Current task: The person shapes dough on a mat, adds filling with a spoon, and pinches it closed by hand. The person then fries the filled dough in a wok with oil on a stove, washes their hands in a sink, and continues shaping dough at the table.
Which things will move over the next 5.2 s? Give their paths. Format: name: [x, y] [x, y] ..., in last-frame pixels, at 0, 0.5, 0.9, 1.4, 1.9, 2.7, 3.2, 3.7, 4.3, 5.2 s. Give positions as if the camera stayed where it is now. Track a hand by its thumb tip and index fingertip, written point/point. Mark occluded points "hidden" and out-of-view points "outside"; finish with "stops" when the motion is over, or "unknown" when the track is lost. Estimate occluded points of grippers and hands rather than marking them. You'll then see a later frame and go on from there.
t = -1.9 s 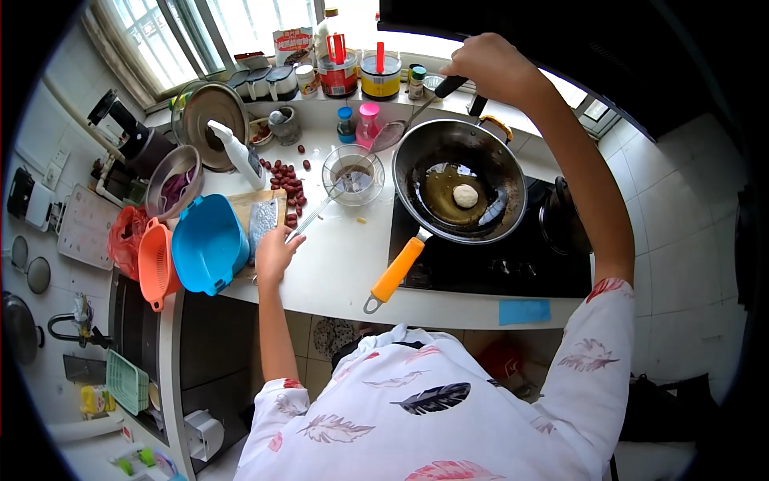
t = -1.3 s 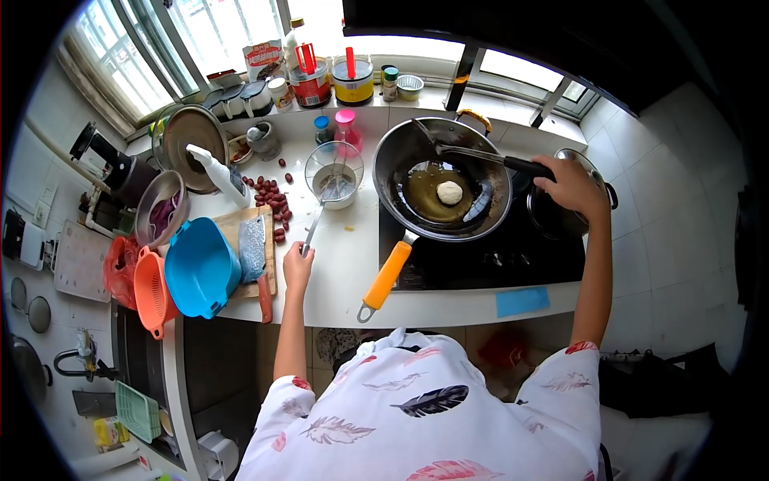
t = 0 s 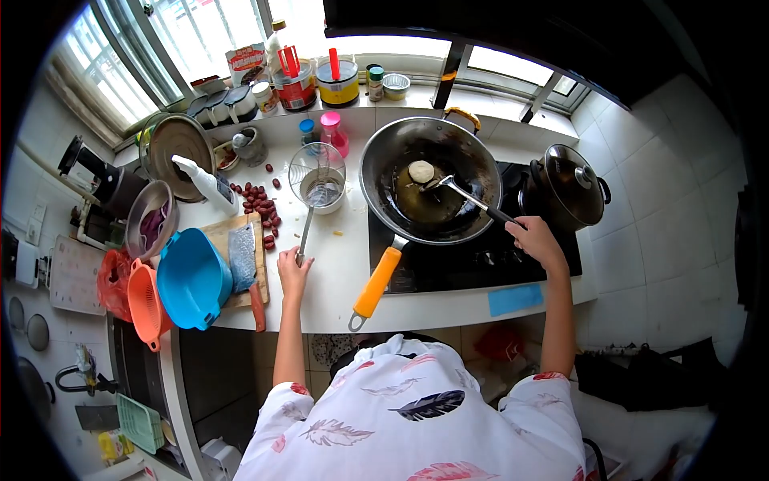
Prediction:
metal spatula with black handle: [469, 197] [465, 180] [427, 193] [385, 192] [458, 199] [452, 238] [450, 229] [462, 207] [454, 202] [437, 207]
round filled dough bun: [421, 171] [420, 171] [420, 171] [420, 171] [420, 171] [420, 171] [420, 171] [421, 173] [423, 181] [428, 202]
left hand: [308, 260]/[298, 249] [302, 245]/[301, 239] [318, 253]/[316, 245] [312, 266]/[309, 267] [320, 265]/[318, 260] [337, 263]/[334, 256] unknown
right hand: [510, 227]/[511, 236] [503, 224]/[498, 229] [449, 237]/[444, 244] [414, 250]/[420, 239] [466, 244]/[467, 247] [484, 286]/[488, 287] [481, 287]/[491, 280] [494, 260]/[499, 261] [481, 244]/[488, 253] [437, 253]/[459, 247]

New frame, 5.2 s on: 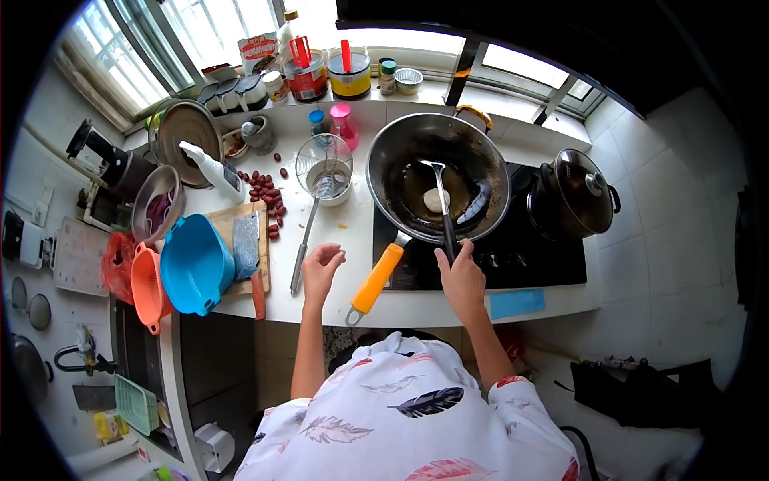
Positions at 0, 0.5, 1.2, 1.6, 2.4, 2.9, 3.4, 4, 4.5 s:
metal spatula with black handle: [443, 206] [430, 198] [430, 198] hidden hidden hidden hidden hidden hidden
left hand: [341, 255]/[340, 249] [290, 326]/[288, 320] [131, 380]/[130, 378] [139, 367]/[144, 359] [142, 358]/[141, 358] [257, 472]/[259, 472] outside outside outside
right hand: [440, 252]/[463, 247] [309, 317]/[299, 307] [135, 364]/[128, 360] [131, 370]/[127, 362] [127, 356]/[135, 362] outside outside outside outside

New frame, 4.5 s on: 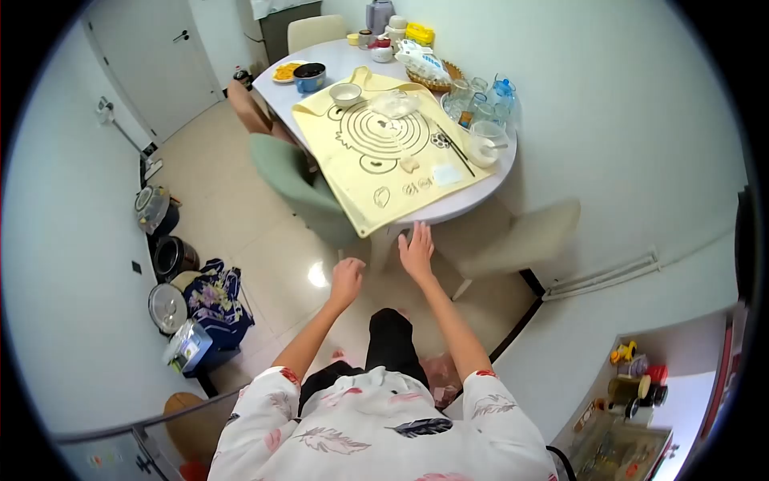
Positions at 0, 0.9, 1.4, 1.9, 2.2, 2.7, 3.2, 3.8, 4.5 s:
flattened piece of raw dough: [408, 164] [412, 161] [415, 159] [418, 179] hidden hidden hidden hidden [415, 178]
left hand: [358, 274]/[362, 267] [380, 180]/[374, 165] [399, 161]/[403, 162] [410, 169]/[407, 169] [381, 172]/[379, 167] [387, 171]/[398, 179] [402, 169]/[416, 178] [391, 191]/[393, 196] [409, 166]/[414, 169]
right hand: [400, 238]/[418, 222] [377, 145]/[377, 133] [418, 130]/[406, 128] [430, 145]/[431, 142] [392, 161]/[396, 146] [411, 142]/[404, 141] [408, 159]/[412, 150] [392, 153]/[393, 143] [423, 142]/[405, 146]

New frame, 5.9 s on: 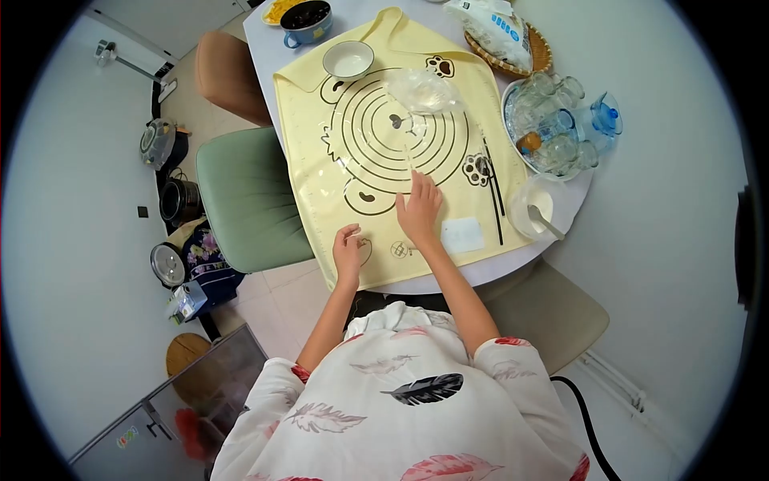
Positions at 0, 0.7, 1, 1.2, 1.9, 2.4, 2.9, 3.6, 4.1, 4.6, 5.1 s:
flattened piece of raw dough: hidden hidden hidden hidden hidden hidden hidden [410, 212] [412, 229] [402, 239] hidden
left hand: [353, 237]/[356, 225] [356, 243]/[362, 235] [363, 245]/[367, 239] [356, 249]/[360, 242] [360, 235]/[357, 215] [369, 234]/[363, 212] [369, 235]/[363, 213] [370, 235]/[363, 213] [365, 235]/[363, 215] [394, 239]/[391, 229] [364, 242]/[357, 220]
right hand: [399, 193]/[415, 171] [399, 183]/[415, 163] [379, 206]/[388, 177] [376, 202]/[386, 171] [393, 195]/[408, 171] [384, 184]/[396, 159] [399, 173]/[411, 154] [435, 176]/[431, 171] [420, 203]/[398, 198] [430, 194]/[433, 181] [372, 212]/[379, 185]

